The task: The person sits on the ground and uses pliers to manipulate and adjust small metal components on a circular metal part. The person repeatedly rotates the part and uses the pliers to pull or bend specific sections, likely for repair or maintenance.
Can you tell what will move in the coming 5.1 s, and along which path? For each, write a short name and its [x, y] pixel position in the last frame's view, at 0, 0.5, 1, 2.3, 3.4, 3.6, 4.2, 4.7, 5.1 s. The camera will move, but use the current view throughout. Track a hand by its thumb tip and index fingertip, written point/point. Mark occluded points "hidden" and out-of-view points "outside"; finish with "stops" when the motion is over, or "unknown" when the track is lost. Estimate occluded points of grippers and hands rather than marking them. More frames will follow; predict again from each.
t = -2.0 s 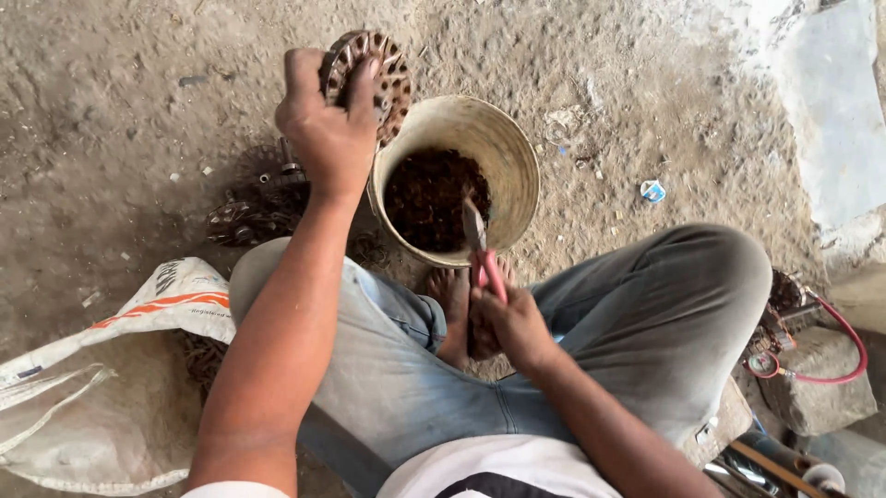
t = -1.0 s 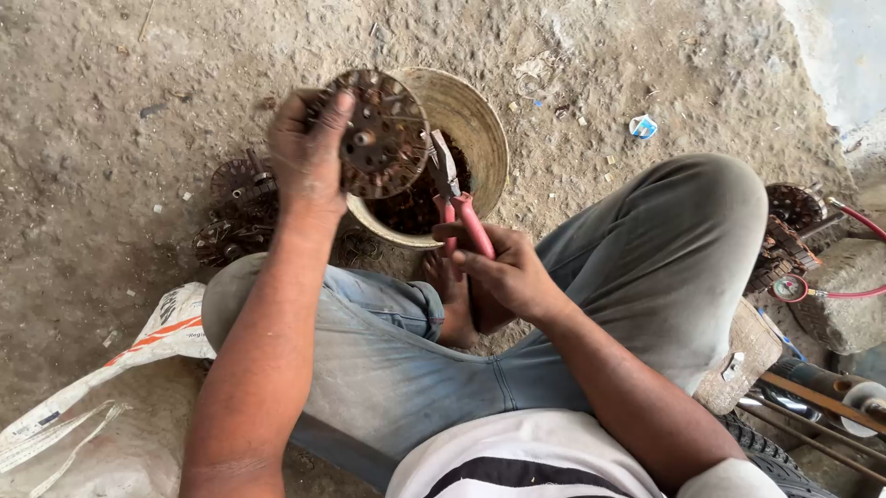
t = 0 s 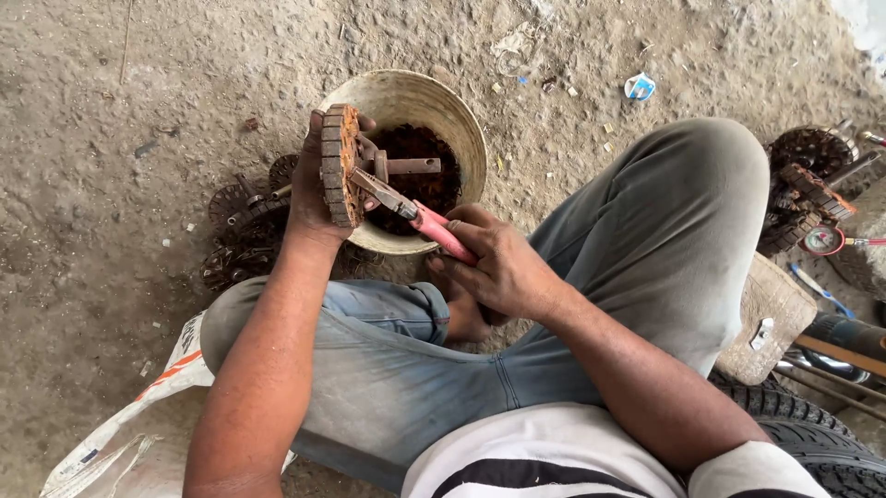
round slotted metal stator with shaft: [343, 165] [343, 165] [366, 157] [313, 146] [338, 146] [339, 141] [348, 140] [278, 143] [300, 146]
pink-handled pliers: [417, 214] [420, 209] [441, 210] [446, 204] [415, 213] [415, 206] [421, 216] [438, 226] [419, 232]
left hand: [308, 117]/[365, 122] [315, 113]/[362, 129] [354, 117]/[362, 142] [291, 101]/[271, 121] [352, 111]/[295, 119] [359, 111]/[300, 116] [366, 116]/[316, 118] [251, 104]/[232, 132] [267, 104]/[247, 129]
right hand: [438, 266]/[433, 229] [445, 261]/[437, 215] [468, 249]/[467, 214] [447, 249]/[456, 242] [437, 251]/[408, 250] [444, 240]/[419, 258] [438, 247]/[415, 242] [440, 274]/[432, 265] [428, 285]/[415, 268]

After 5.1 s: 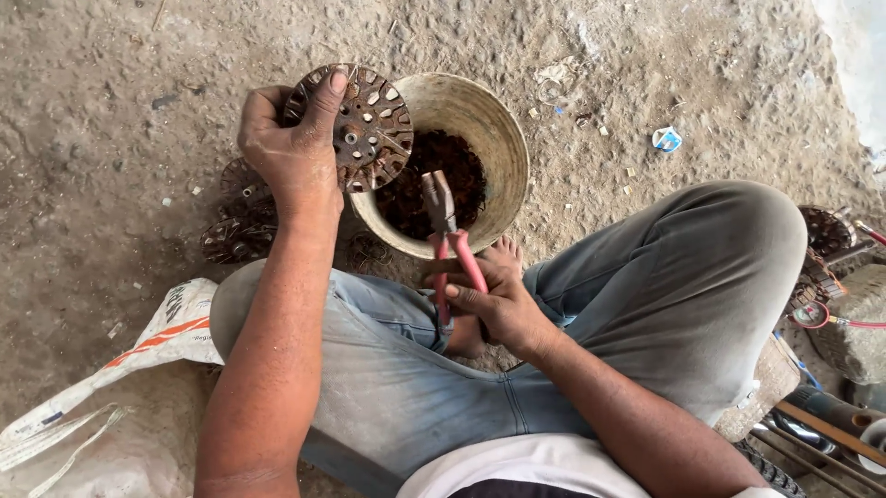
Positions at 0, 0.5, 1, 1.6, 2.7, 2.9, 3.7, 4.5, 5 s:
round slotted metal stator with shaft: [353, 129] [360, 125] [375, 129] [378, 124] [370, 116] [339, 111] [375, 126] [411, 144] [384, 143]
pink-handled pliers: [447, 235] [442, 241] [456, 230] [441, 238] [448, 245] [456, 241] [452, 224] [460, 223] [450, 218]
left hand: [333, 81]/[302, 102] [308, 78]/[319, 108] [329, 84]/[329, 111] [371, 83]/[348, 103] [355, 73]/[333, 100] [302, 62]/[291, 99] [353, 75]/[332, 101] [381, 94]/[374, 125] [361, 103]/[394, 98]
right hand: [448, 289]/[435, 270] [446, 295]/[434, 268] [453, 275]/[451, 278] [448, 292]/[452, 279] [451, 288]/[458, 282] [459, 281]/[462, 285] [453, 269]/[463, 266] [459, 277]/[459, 270] [459, 276]/[459, 240]

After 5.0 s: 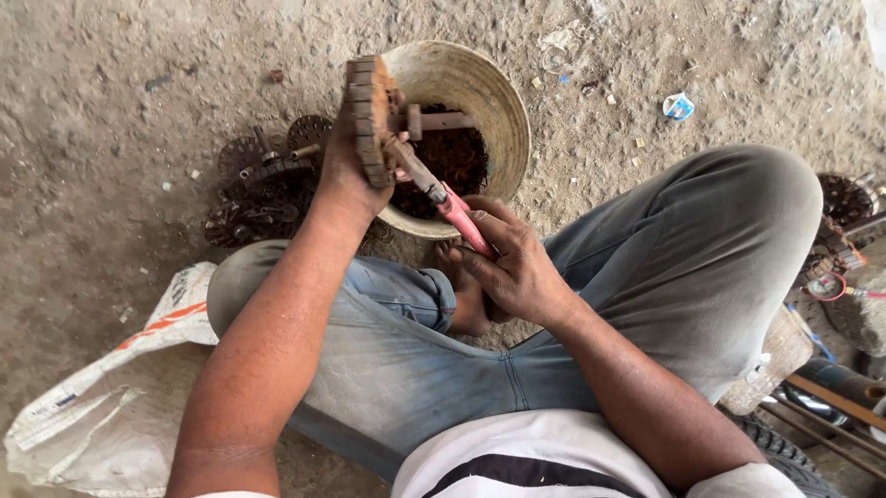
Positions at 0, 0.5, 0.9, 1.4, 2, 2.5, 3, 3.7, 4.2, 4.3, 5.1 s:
round slotted metal stator with shaft: [374, 122] [390, 124] [399, 127] [408, 137] [405, 139] [394, 132] [389, 134] [408, 127] [398, 143] [399, 149] [381, 115]
pink-handled pliers: [443, 198] [467, 185] [464, 190] [465, 204] [436, 243] [441, 202] [447, 192] [470, 176] [464, 193] [464, 196] [462, 185]
left hand: [348, 80]/[382, 73] [365, 82]/[403, 78] [378, 77]/[419, 104] [393, 79]/[424, 113] [394, 101]/[437, 92] [361, 86]/[396, 95] [364, 86]/[396, 98] [381, 87]/[409, 106] [394, 96]/[416, 115] [399, 95]/[420, 121] [384, 78]/[333, 69]
right hand: [453, 257]/[453, 220] [492, 240]/[480, 190] [481, 246]/[476, 192] [479, 250]/[483, 212] [443, 323]/[432, 298] [429, 265]/[434, 242] [460, 252]/[467, 226] [492, 238]/[484, 198] [488, 241]/[470, 192] [486, 244]/[476, 196] [478, 211]/[499, 208]

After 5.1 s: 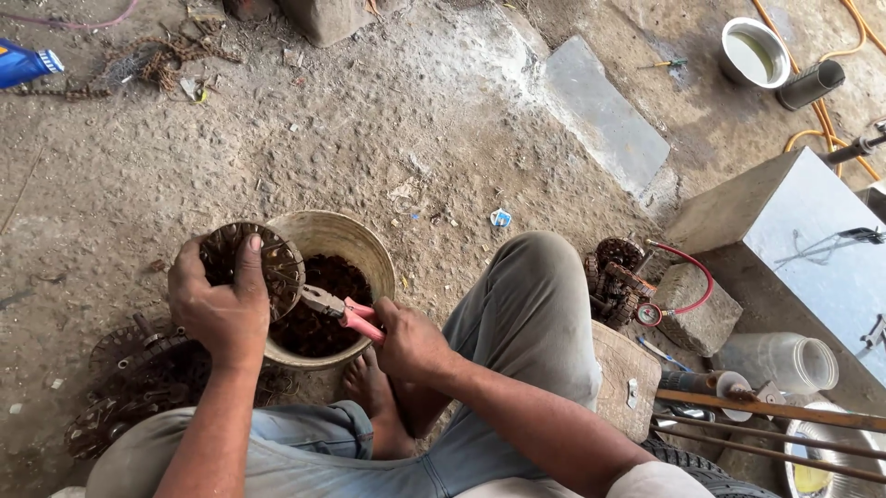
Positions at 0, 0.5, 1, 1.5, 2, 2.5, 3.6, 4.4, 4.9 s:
round slotted metal stator with shaft: [256, 270] [249, 287] [250, 303] [218, 312] [256, 274] [243, 282] [276, 278] [280, 280] [254, 286]
pink-handled pliers: [345, 311] [345, 320] [340, 359] [319, 387] [330, 352] [330, 327] [343, 312] [359, 328] [349, 341]
left hand: [253, 241]/[204, 243] [196, 236]/[201, 283] [184, 257]/[202, 300] [129, 267]/[193, 262] [190, 247]/[252, 241] [193, 249]/[243, 245] [253, 241]/[291, 252] [278, 250]/[276, 256] [203, 240]/[198, 293]
right hand: [365, 330]/[382, 322] [365, 338]/[390, 316] [362, 401]/[367, 377] [356, 468]/[351, 453] [350, 431]/[329, 412] [361, 373]/[336, 314] [363, 356]/[350, 320] [370, 347]/[387, 331] [360, 373]/[360, 355]

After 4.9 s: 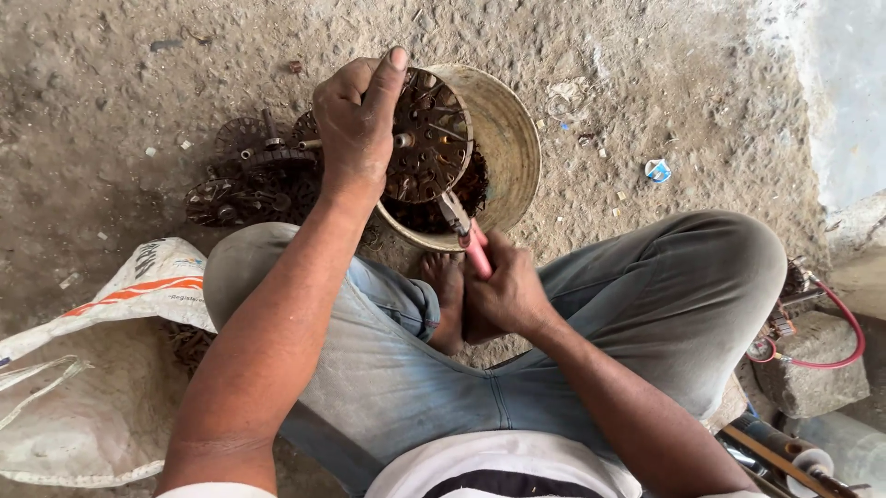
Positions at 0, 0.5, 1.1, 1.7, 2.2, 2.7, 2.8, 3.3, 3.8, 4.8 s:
round slotted metal stator with shaft: [419, 136] [420, 154] [397, 120] [379, 93] [410, 120] [423, 132] [412, 129] [392, 110] [419, 102] [406, 96]
pink-handled pliers: [468, 232] [444, 272] [453, 218] [472, 212] [482, 198] [467, 227] [453, 238] [452, 217] [450, 217] [458, 199]
left hand: [397, 60]/[364, 117] [342, 50]/[421, 86] [369, 52]/[394, 79] [340, 33]/[381, 56] [392, 50]/[424, 87] [417, 55]/[443, 93] [397, 54]/[434, 91] [338, 54]/[381, 84] [369, 62]/[365, 93] [400, 58]/[364, 61]
right hand: [466, 269]/[471, 251] [459, 337]/[461, 340] [470, 278]/[462, 247] [486, 264]/[481, 229] [487, 254]/[487, 208] [479, 267]/[474, 261] [478, 279]/[458, 280] [460, 267]/[439, 271] [458, 276]/[426, 248] [463, 243]/[475, 241]

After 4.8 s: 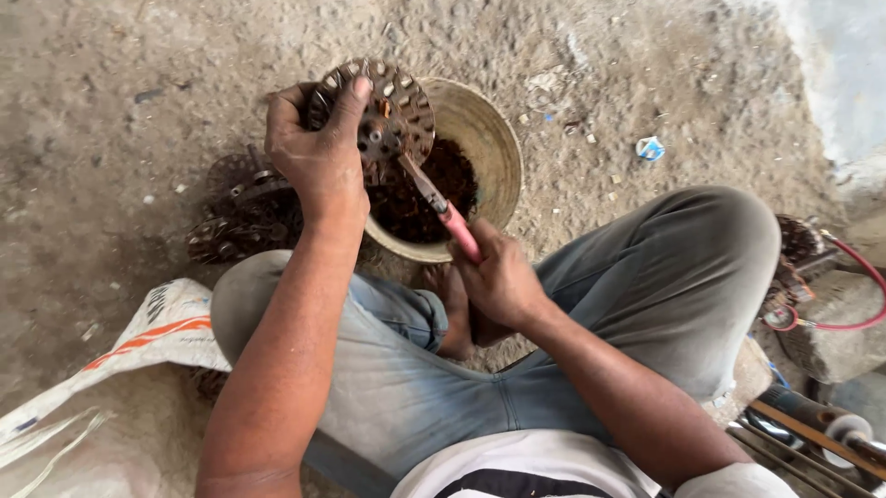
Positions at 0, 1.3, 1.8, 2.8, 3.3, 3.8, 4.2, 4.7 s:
round slotted metal stator with shaft: [374, 122] [364, 135] [351, 148] [388, 150] [362, 123] [370, 125] [352, 121] [324, 128]
pink-handled pliers: [444, 210] [442, 222] [433, 239] [458, 205] [461, 203] [448, 210] [455, 227] [439, 210]
left hand: [361, 87]/[329, 95] [291, 86]/[353, 107] [283, 85]/[351, 109] [412, 108]/[365, 110] [320, 79]/[350, 86] [335, 84]/[362, 86] [307, 82]/[347, 91] [288, 89]/[349, 101]
right hand: [456, 252]/[468, 248] [445, 271]/[442, 243] [440, 293]/[436, 282] [471, 234]/[475, 229] [465, 255]/[466, 259] [468, 269]/[449, 244] [469, 277]/[447, 257] [464, 271]/[451, 225]

